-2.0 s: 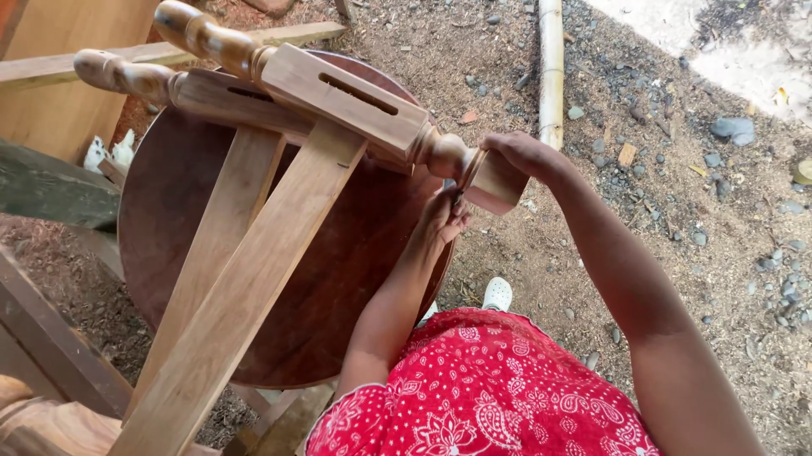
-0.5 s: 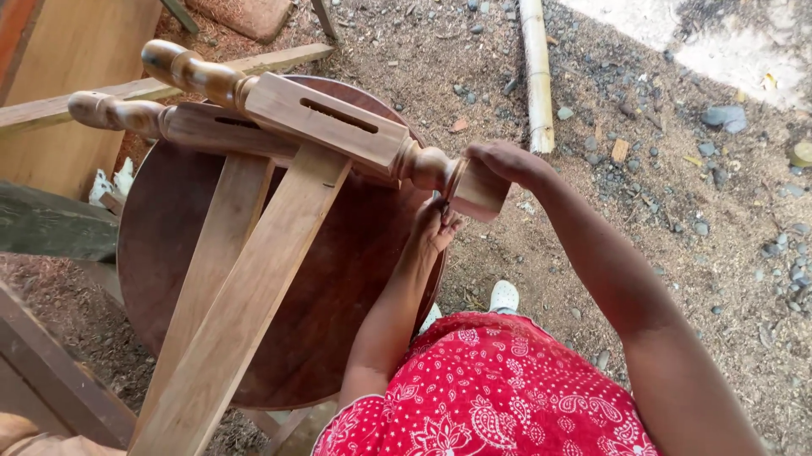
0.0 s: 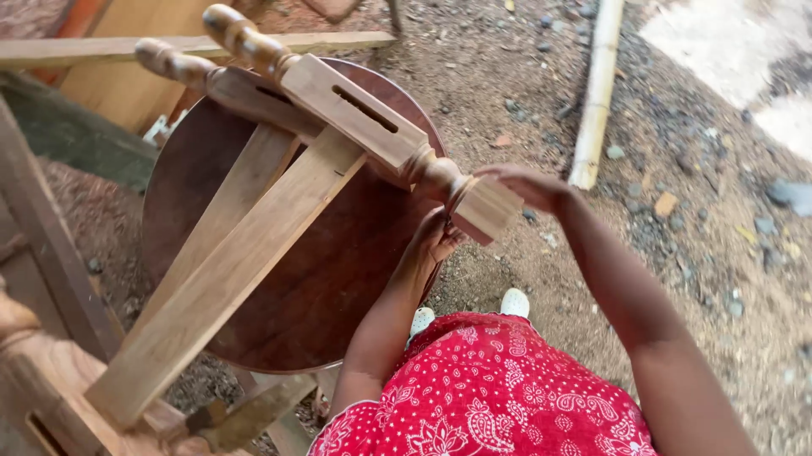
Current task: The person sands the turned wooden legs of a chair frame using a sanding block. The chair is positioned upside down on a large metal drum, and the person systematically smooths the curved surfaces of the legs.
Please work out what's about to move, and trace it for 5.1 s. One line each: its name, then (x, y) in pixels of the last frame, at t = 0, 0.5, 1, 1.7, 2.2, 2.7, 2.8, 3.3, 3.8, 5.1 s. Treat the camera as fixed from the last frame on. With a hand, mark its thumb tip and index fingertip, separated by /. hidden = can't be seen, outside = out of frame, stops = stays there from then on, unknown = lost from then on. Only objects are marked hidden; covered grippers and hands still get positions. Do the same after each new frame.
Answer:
small dark gray sanding block: (447, 225) hidden hidden hidden (464, 155) (461, 172) (460, 180) (460, 164) (445, 190) (447, 182)
left hand: (461, 206)/(456, 216) (462, 199)/(470, 210) (419, 203)/(421, 208) (526, 183)/(464, 180) (474, 146)/(432, 161) (463, 146)/(426, 164) (463, 146)/(425, 169) (466, 146)/(431, 166) (465, 150)/(431, 168) (463, 154)/(432, 170)
right hand: (492, 175)/(471, 174) (487, 173)/(466, 181) (491, 181)/(463, 192) (484, 178)/(465, 205) (456, 147)/(436, 180) (449, 154)/(439, 179) (445, 163)/(440, 180) (466, 168)/(452, 171) (457, 200)/(458, 203) (453, 180)/(453, 187)

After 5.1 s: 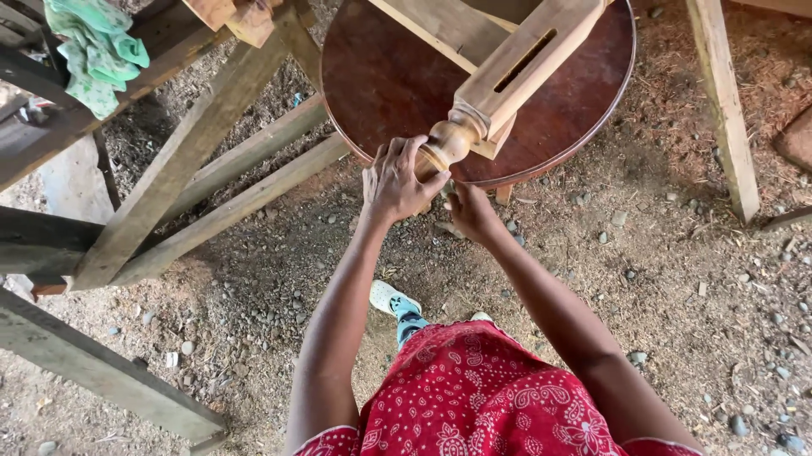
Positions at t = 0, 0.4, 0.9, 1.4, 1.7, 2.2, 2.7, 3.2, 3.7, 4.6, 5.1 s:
small dark gray sanding block: (449, 189) (451, 190) (454, 190) (448, 192) (447, 198) (448, 197) (473, 185) (483, 209) (495, 206) (498, 181) (448, 185)
left hand: (446, 177)/(422, 136) (447, 178)/(426, 136) (448, 172)/(426, 139) (437, 160)/(425, 139) (437, 162)/(425, 143) (422, 155)/(423, 143) (427, 155)/(419, 141) (435, 182)/(398, 137) (443, 185)/(424, 146) (458, 162)/(439, 130) (422, 150)/(405, 139)
right hand: (449, 194)/(446, 197) (452, 196)/(452, 205) (460, 202)/(455, 202) (447, 196)/(449, 207) (449, 198)/(443, 201) (449, 200)/(449, 202) (467, 192)/(467, 184) (479, 212)/(484, 201) (490, 202)/(488, 199) (504, 184)/(497, 184) (449, 192)/(443, 188)

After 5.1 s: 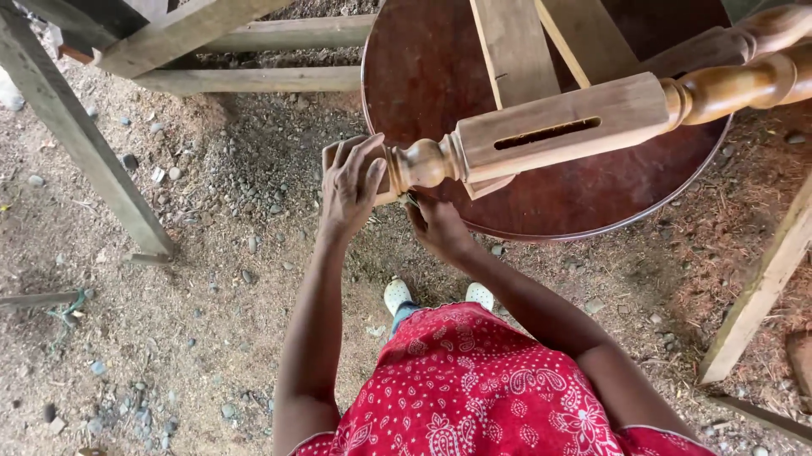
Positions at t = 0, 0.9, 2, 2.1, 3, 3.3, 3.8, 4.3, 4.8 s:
small dark gray sanding block: (412, 199) (432, 202) (442, 203) (444, 208) (445, 205) stops
left hand: (381, 158)/(377, 137) (394, 178)/(385, 143) (399, 183)/(388, 145) (399, 183)/(389, 146) (404, 184)/(394, 144) (404, 185)/(396, 145) (409, 186)/(395, 144) (409, 184)/(396, 146) (409, 191)/(394, 147)
right hand: (408, 206)/(407, 199) (435, 211)/(434, 202) (441, 227)/(448, 219) (443, 230)/(454, 219) (442, 226)/(451, 219) (441, 216)/(442, 209) (442, 220)/(451, 212) stops

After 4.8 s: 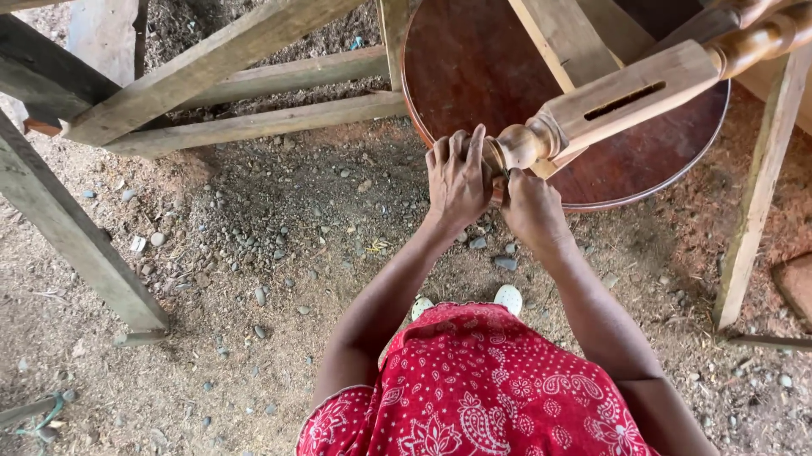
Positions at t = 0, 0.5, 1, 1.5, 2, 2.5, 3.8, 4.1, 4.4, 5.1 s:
small dark gray sanding block: (504, 184) (497, 211) (500, 229) (527, 218) (564, 204) (573, 203) (504, 190) (508, 163) (505, 150) (509, 144)
left hand: (488, 170)/(474, 125) (480, 166)/(476, 127) (495, 179)/(466, 133) (499, 184)/(474, 140) (514, 164)/(487, 135) (489, 155)/(475, 132) (502, 187)/(500, 183) (521, 156)/(511, 157) (512, 147)/(501, 138) (510, 144)/(501, 132)
right hand: (509, 203)/(517, 191) (501, 209)/(498, 197) (497, 225)/(499, 227) (522, 219)/(515, 213) (563, 203)/(550, 203) (574, 206)/(561, 207) (552, 182)/(536, 184) (577, 68)/(580, 58) (575, 71)/(570, 68) (585, 97)/(580, 77)

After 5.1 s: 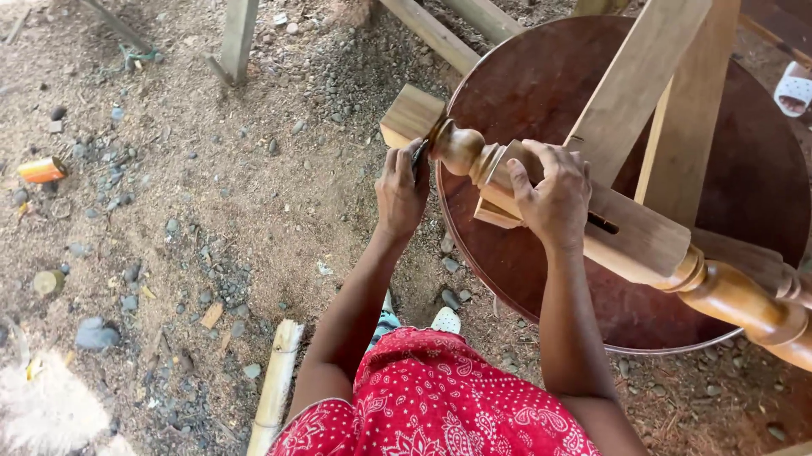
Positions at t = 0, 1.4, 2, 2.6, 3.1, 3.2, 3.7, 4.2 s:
small dark gray sanding block: (417, 156) (436, 136) (428, 157) (435, 145) (432, 155) (435, 144) (428, 158) (440, 147)
left hand: (421, 158)/(414, 139) (429, 137)/(426, 139) (427, 159)/(421, 156) (432, 149)/(427, 146) (432, 154)/(428, 138) (436, 149)/(431, 133) (430, 150)/(428, 136) (439, 148)/(430, 141)
right hand: (508, 161)/(526, 143) (519, 155)/(534, 143) (526, 158)/(538, 147) (527, 161)/(538, 150) stops

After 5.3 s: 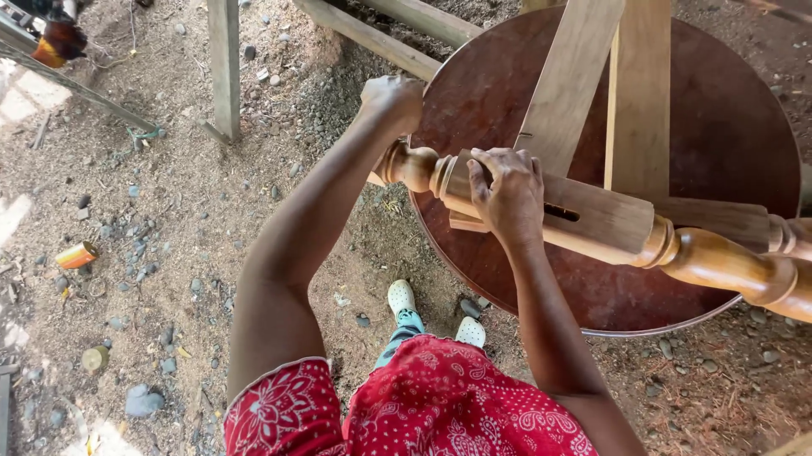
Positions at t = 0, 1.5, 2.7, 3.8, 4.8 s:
small dark gray sanding block: hidden hidden hidden (396, 144) (385, 165)
left hand: (406, 115)/(405, 108) (414, 130)/(404, 123) (394, 134)/(392, 143) (403, 142)/(389, 143) (391, 152)/(382, 158)

